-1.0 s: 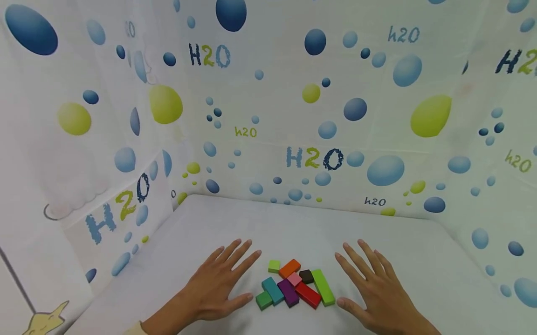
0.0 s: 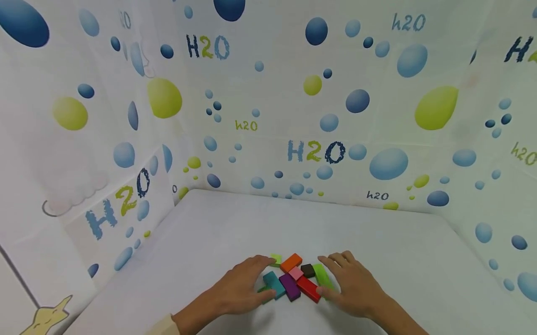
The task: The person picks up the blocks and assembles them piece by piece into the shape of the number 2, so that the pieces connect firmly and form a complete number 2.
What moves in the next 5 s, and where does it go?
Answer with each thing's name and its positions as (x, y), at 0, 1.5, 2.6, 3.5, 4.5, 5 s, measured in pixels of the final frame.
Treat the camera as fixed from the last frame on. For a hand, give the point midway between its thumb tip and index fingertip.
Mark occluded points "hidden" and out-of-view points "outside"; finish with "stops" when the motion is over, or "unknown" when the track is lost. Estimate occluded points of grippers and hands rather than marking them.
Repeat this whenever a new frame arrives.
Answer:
red rectangular block: (308, 288) (311, 290) (311, 317) (317, 323) stops
left hand: (270, 276) (264, 300) (265, 300) (269, 297) stops
right hand: (310, 274) (306, 292) (306, 322) (309, 331) (314, 293) (316, 284)

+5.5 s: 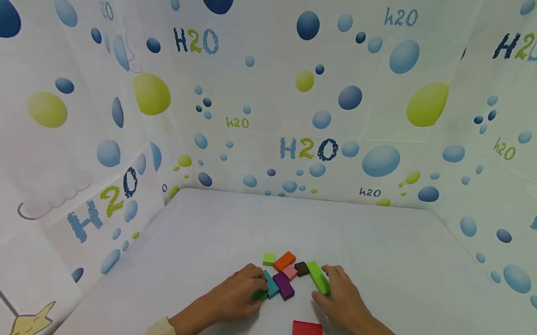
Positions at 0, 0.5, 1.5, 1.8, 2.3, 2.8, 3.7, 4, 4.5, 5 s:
long lime green block: (318, 277) (319, 277) (319, 277) (319, 276) (308, 285) (292, 303) (278, 320) (277, 322) (274, 323) (275, 327)
right hand: (311, 280) (314, 281) (316, 286) (317, 284) (305, 294) (291, 310) (274, 327) (273, 328) (272, 328) (273, 334)

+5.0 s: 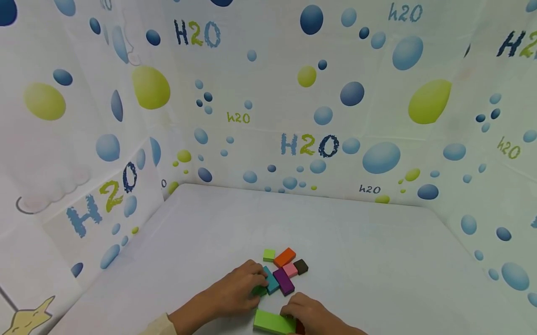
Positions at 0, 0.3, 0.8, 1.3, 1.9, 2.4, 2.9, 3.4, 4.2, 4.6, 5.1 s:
right hand: (273, 330) (275, 328) (280, 327) (280, 318) (282, 296) (278, 287) (277, 289) (280, 289) (285, 283) (288, 282) (284, 290)

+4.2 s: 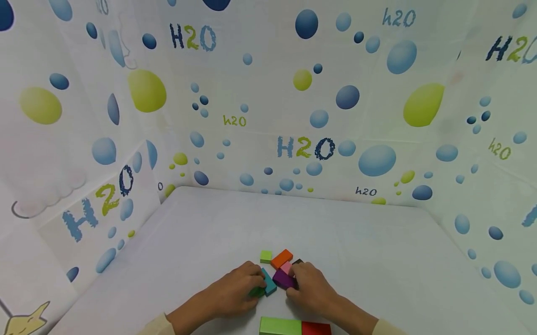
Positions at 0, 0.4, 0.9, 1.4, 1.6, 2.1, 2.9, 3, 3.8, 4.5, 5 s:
purple rectangular block: (284, 279) (287, 278) (283, 290) (281, 301) (279, 304) (277, 306) stops
left hand: (255, 295) (255, 295) (255, 295) (255, 295) (255, 295) (255, 295) (255, 294) (255, 294) (241, 292) (238, 293) (252, 294)
right hand: (282, 285) (285, 284) (281, 292) (279, 301) (277, 302) (274, 304) (270, 289) (269, 288) (258, 286) (263, 287) (276, 283)

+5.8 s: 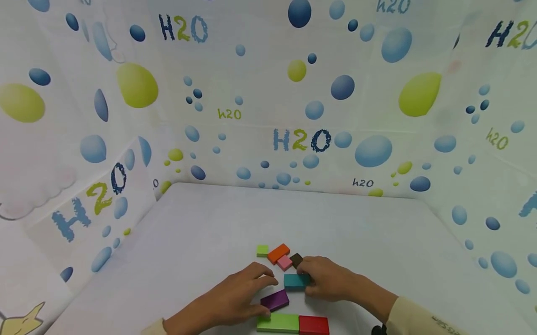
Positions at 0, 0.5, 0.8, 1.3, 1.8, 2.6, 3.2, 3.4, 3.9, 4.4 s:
left hand: (268, 300) (271, 306) (272, 307) (273, 307) (269, 323) (266, 327) (266, 327) (267, 326) (273, 302) (275, 312)
right hand: (294, 284) (296, 288) (295, 291) (293, 288) (294, 305) (290, 324) (288, 324) (288, 324) (291, 285) (294, 258)

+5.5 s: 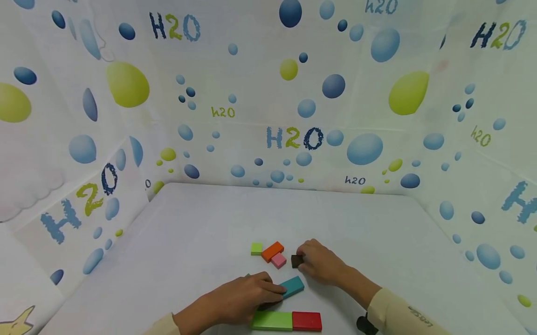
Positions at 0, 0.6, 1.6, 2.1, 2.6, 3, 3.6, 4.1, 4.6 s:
small dark brown block: (297, 261) (304, 268) (306, 276) (304, 274) (297, 270) (297, 270) hidden hidden hidden
left hand: (270, 306) (270, 306) (270, 306) (267, 301) (261, 296) stops
right hand: (291, 261) (297, 269) (300, 279) (299, 276) (297, 262) (288, 254) (273, 251) (270, 256) (270, 254)

